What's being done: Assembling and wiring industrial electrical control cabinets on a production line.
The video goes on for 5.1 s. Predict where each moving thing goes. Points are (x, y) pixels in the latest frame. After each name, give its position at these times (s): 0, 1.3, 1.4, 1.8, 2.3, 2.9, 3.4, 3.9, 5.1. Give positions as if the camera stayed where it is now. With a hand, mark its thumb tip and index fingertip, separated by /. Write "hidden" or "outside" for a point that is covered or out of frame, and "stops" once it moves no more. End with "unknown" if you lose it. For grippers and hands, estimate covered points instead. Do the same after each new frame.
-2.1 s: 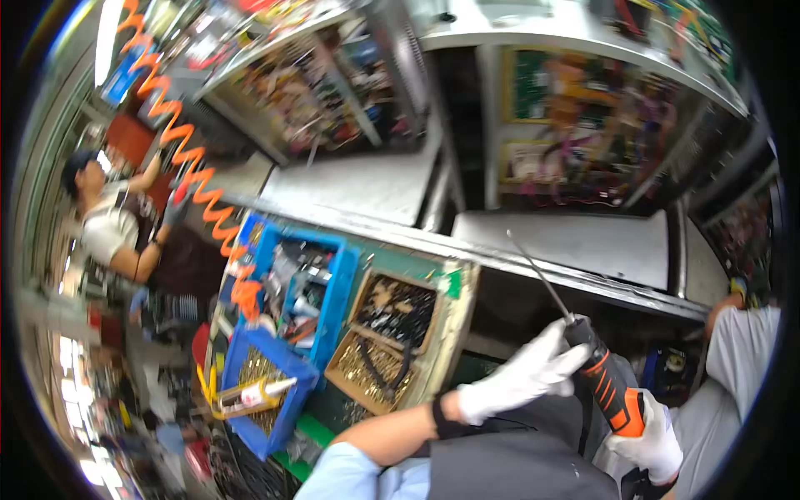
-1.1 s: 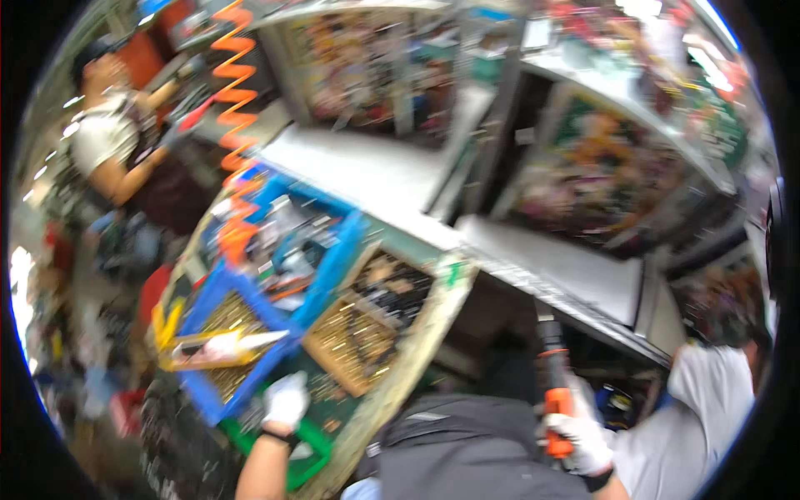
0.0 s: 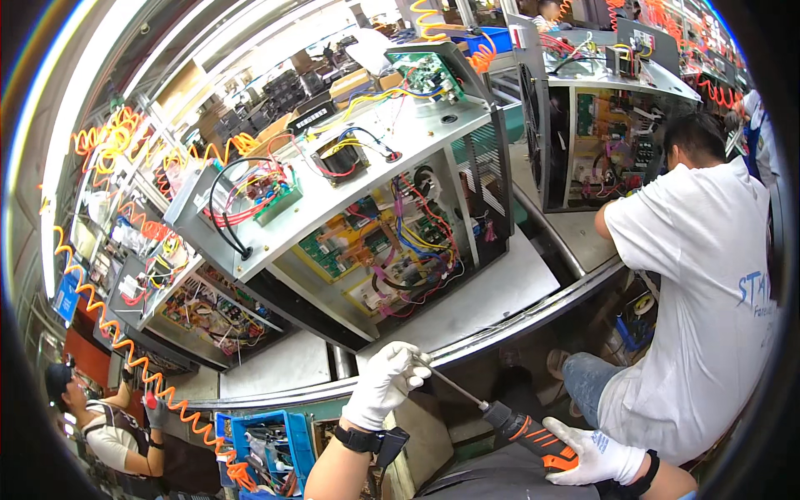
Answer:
orange and black electric screwdriver: (528, 434) (516, 427) (516, 417) (568, 403) (559, 406) (554, 406) (475, 388) (436, 365) (415, 351)
twisted orange-red wire: (428, 210) (428, 210) (428, 210) (428, 210) (449, 223) (436, 234) (399, 257) (393, 248) (397, 238)
left hand: (401, 351)/(413, 351) (413, 339)/(416, 341) (410, 326)/(418, 323) (451, 270)/(446, 258) (471, 256)/(471, 257) (456, 315)/(458, 308) (319, 242)/(315, 238) (304, 241)/(296, 226) (318, 228)/(313, 227)
right hand: (547, 484)/(550, 420) (485, 452)/(473, 393) (433, 420)/(421, 365) (566, 454)/(577, 394) (558, 451)/(573, 398) (554, 456)/(564, 402) (498, 444)/(494, 380) (460, 413)/(450, 361) (427, 394)/(428, 342)

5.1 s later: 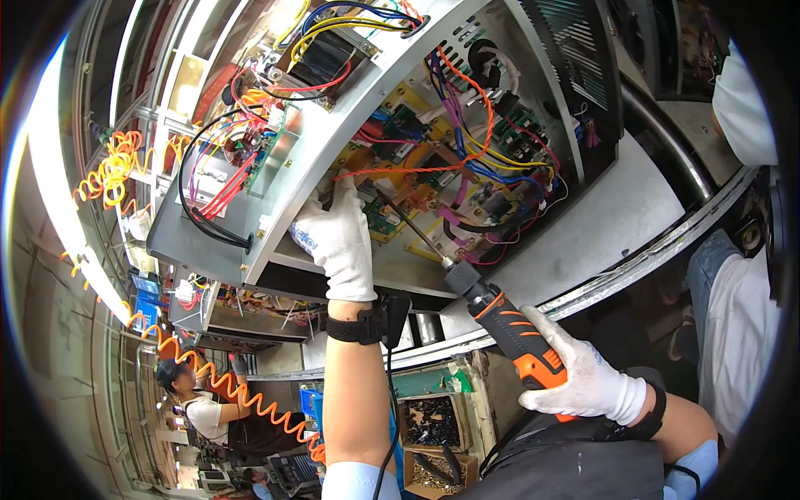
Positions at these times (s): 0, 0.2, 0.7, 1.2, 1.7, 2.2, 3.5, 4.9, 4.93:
orange and black electric screwdriver: (512, 332) (510, 332) (501, 341) (494, 344) (480, 356) (476, 356) (475, 354) (518, 370) (528, 370)
left hand: (342, 172)/(338, 171) (341, 171)/(336, 171) (346, 180)/(341, 176) (344, 185)/(339, 177) (340, 186)/(338, 185) (341, 187)/(334, 188) (346, 189)/(339, 186) (375, 189)/(341, 180) (375, 188)/(341, 179)
right hand: (525, 403)/(530, 314) (522, 403)/(529, 312) (519, 425)/(514, 332) (506, 434)/(507, 340) (486, 446)/(489, 357) (483, 450)/(489, 358) (465, 448)/(489, 337) (506, 453)/(523, 348) (516, 452)/(532, 351)

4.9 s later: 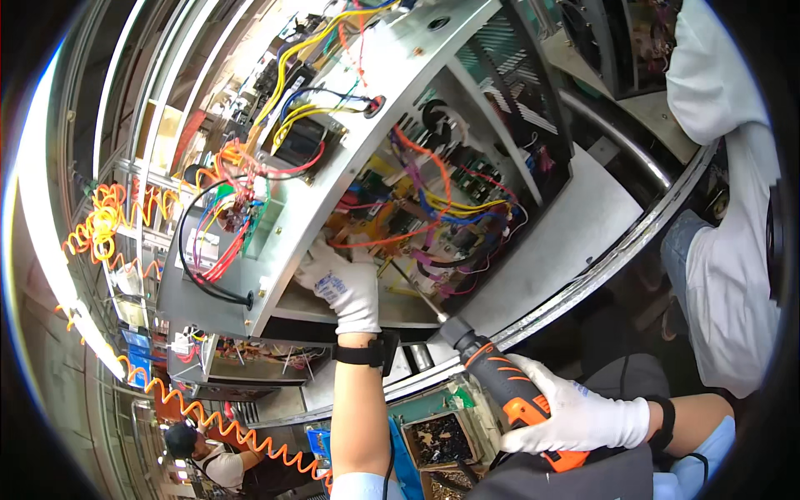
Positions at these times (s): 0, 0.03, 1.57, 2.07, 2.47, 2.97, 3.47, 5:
orange and black electric screwdriver: (502, 379) (513, 377) (685, 431) (681, 304) (688, 253) hidden hidden (718, 231)
twisted orange-red wire: (436, 222) (436, 222) (453, 193) stops
blue wire pair with connector: (456, 220) (456, 220) (456, 220) (456, 220) (456, 220) (456, 220) (456, 220) (455, 266)
left hand: (358, 238)/(327, 233) (358, 238)/(326, 232) (586, 383)/(587, 359) (509, 391)/(507, 376) (548, 333)/(538, 304) (557, 331)/(539, 304) (569, 328)/(551, 299) (502, 278)/(505, 269)
right hand: (503, 449)/(505, 360) (512, 446)/(513, 361) (674, 430)/(675, 405) (680, 285)/(675, 286) (702, 224)/(704, 231) (701, 112)/(702, 102) (608, 132)/(613, 127) (503, 247)/(506, 192)

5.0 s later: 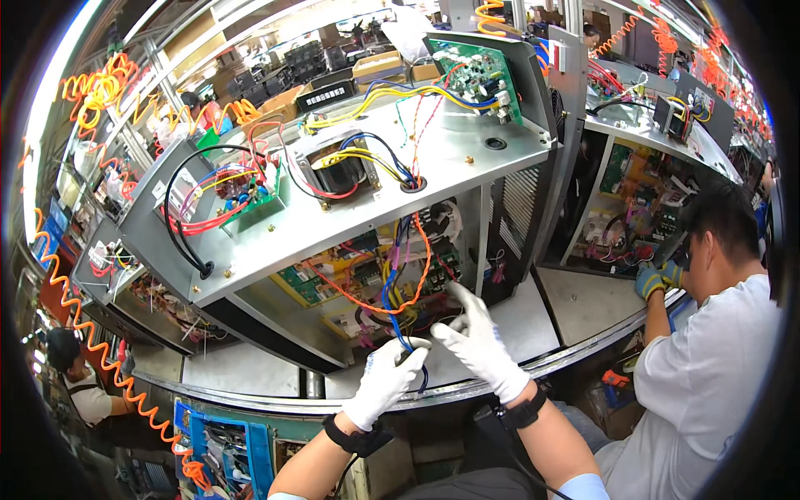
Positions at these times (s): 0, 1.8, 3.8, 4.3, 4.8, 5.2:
blue wire pair with connector: (396, 327) (458, 292) hidden hidden (379, 279) hidden
yellow wire pair with connector: (390, 297) (450, 293) (461, 287) (435, 298) (424, 301) (440, 285)
left hand: (423, 351)/(428, 345) (446, 276)/(448, 256) (463, 274)/(457, 257) (436, 273)/(435, 251) (441, 270)/(440, 258) (426, 316)/(437, 312)
right hand: (437, 328)/(457, 286) (439, 231)/(436, 217) (466, 238)/(457, 209) (442, 241)/(443, 224) (430, 262)/(433, 240) (437, 302)/(447, 281)

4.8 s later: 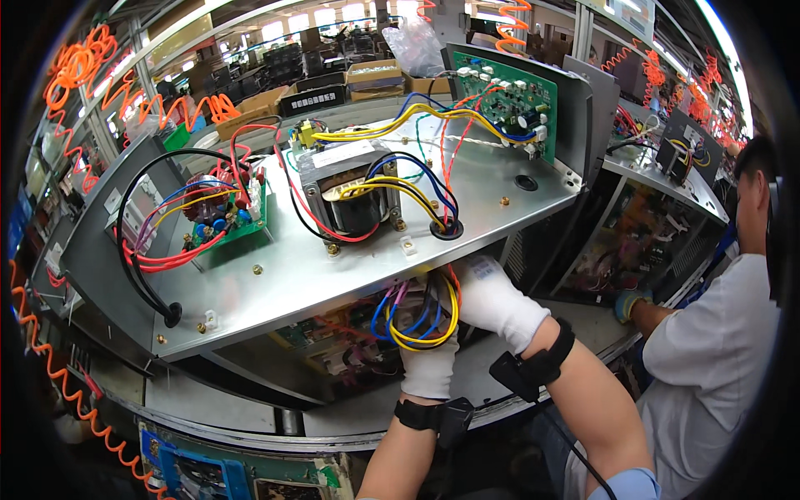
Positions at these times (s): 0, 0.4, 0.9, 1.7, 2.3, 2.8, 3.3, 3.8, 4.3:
twisted orange-red wire: (426, 324) (426, 324) (426, 324) (368, 296) (397, 275) (452, 255) stops
blue wire pair with connector: (381, 322) hidden hidden hidden hidden hidden (405, 310) (413, 341) (410, 347)
yellow wire pair with connector: (425, 343) (442, 322) (449, 335) hidden hidden hidden (452, 315) (461, 339) (460, 338)
left hand: (441, 307)/(437, 292) (418, 351)/(429, 347) (380, 357)/(379, 332) (314, 304)/(308, 284) (272, 289)/(276, 278) (296, 305)/(283, 282) (430, 357)/(428, 340) (433, 394)/(433, 390) (422, 405)/(422, 399)
right hand: (434, 301)/(435, 275) (438, 342)/(446, 318) (440, 363)/(444, 362) (420, 256)/(400, 252) (428, 258)/(396, 249) (469, 306)/(447, 291) (454, 341)/(457, 326) (450, 385)/(449, 387) (432, 393)/(441, 397)

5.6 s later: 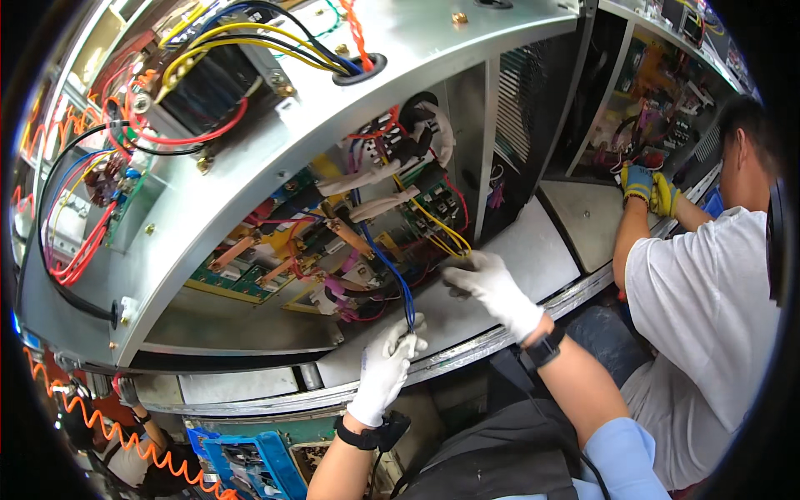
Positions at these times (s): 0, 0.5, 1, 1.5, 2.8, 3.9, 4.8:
blue wire pair with connector: (398, 275) (397, 272) (391, 278) (403, 288) (414, 234) (417, 240) hidden
yellow wire pair with connector: (444, 229) (416, 231) (416, 231) (416, 231) (416, 231) (416, 231) hidden
thin red wire: (461, 200) (434, 233) (404, 223) (407, 267) (407, 267) (407, 267) hidden
left hand: (415, 335)/(416, 317) (408, 352)/(407, 331) (396, 348)/(392, 334) (406, 365)/(393, 342) (448, 385)/(431, 341) (378, 385)/(354, 351) (377, 375)/(360, 352)
right hand: (450, 264)/(447, 265) (424, 302)/(421, 288) (411, 271)/(404, 256) (440, 314)/(434, 289) (451, 229)/(442, 239) (524, 209)/(522, 192) (568, 388)/(561, 350)

